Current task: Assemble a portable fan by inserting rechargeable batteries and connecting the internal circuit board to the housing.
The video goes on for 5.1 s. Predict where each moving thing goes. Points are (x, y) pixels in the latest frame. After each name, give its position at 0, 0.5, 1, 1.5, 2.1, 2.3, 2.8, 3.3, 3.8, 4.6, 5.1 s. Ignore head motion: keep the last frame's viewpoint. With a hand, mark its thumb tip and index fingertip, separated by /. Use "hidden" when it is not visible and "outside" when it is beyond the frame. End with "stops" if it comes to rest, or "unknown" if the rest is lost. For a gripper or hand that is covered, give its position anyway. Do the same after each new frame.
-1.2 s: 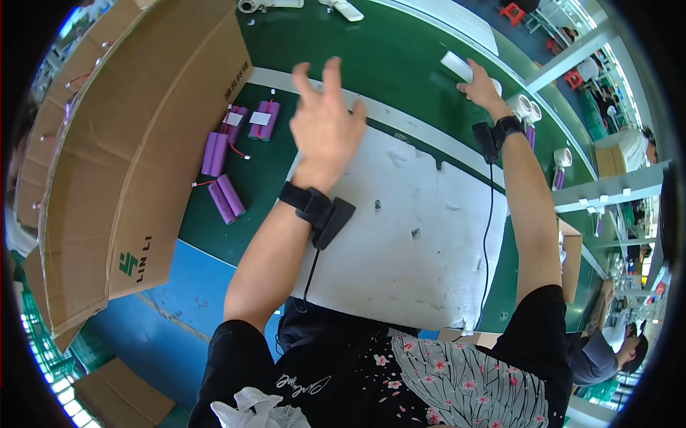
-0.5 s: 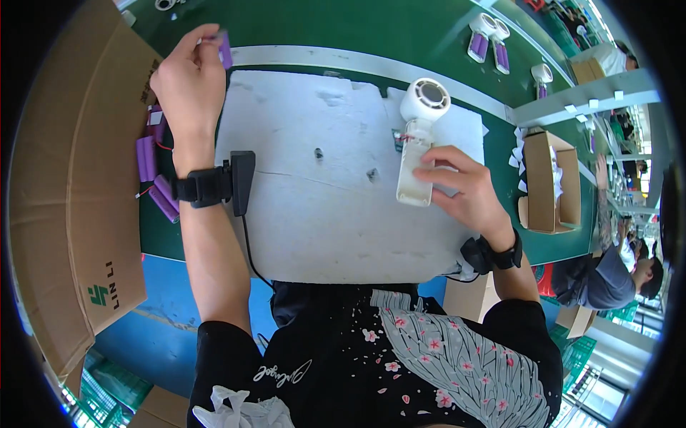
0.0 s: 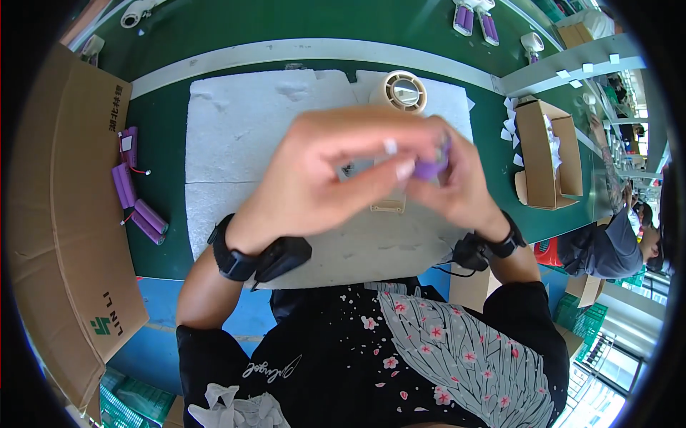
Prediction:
white handheld fan housing: (401, 109) (398, 132) stops
purple battery pack with wires: (431, 165) (423, 179) (414, 178) (410, 182) (417, 186) (424, 183) (437, 166) (436, 163) (425, 167) stops
small green circuit board: (374, 139) (374, 154) (377, 154) (374, 149) (374, 154) (372, 155) (367, 153) (366, 146) (367, 148) (372, 142) (374, 139)
left hand: (397, 167)/(424, 142) (371, 169)/(377, 149) (370, 167)/(380, 148) (353, 157)/(379, 154) (370, 171)/(383, 145) (368, 174)/(382, 149) (375, 171)/(379, 154) (380, 158)/(378, 150) (377, 161)/(377, 149) (368, 162)/(378, 139) (370, 163)/(377, 131)
right hand: (403, 177)/(414, 134) (399, 165)/(418, 161) (389, 169)/(408, 165) (390, 174)/(401, 165) (393, 173)/(394, 158) (399, 171)/(400, 156) (404, 158)/(403, 145) (400, 152)/(399, 141) (392, 159)/(391, 152) unknown

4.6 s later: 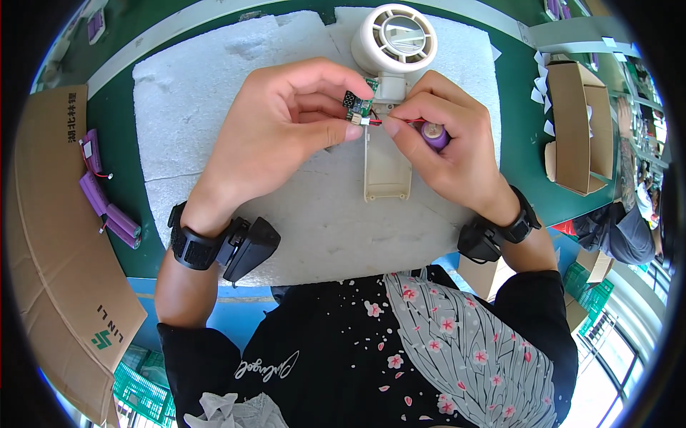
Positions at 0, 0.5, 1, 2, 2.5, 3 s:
small green circuit board: (360, 103) (363, 98) (361, 99) (372, 100) (382, 106) (392, 100)
left hand: (357, 130)/(368, 97) (360, 131)/(366, 87) (357, 131)/(363, 90) (356, 128)/(377, 86) (352, 129)/(387, 90) (352, 118)/(379, 84)

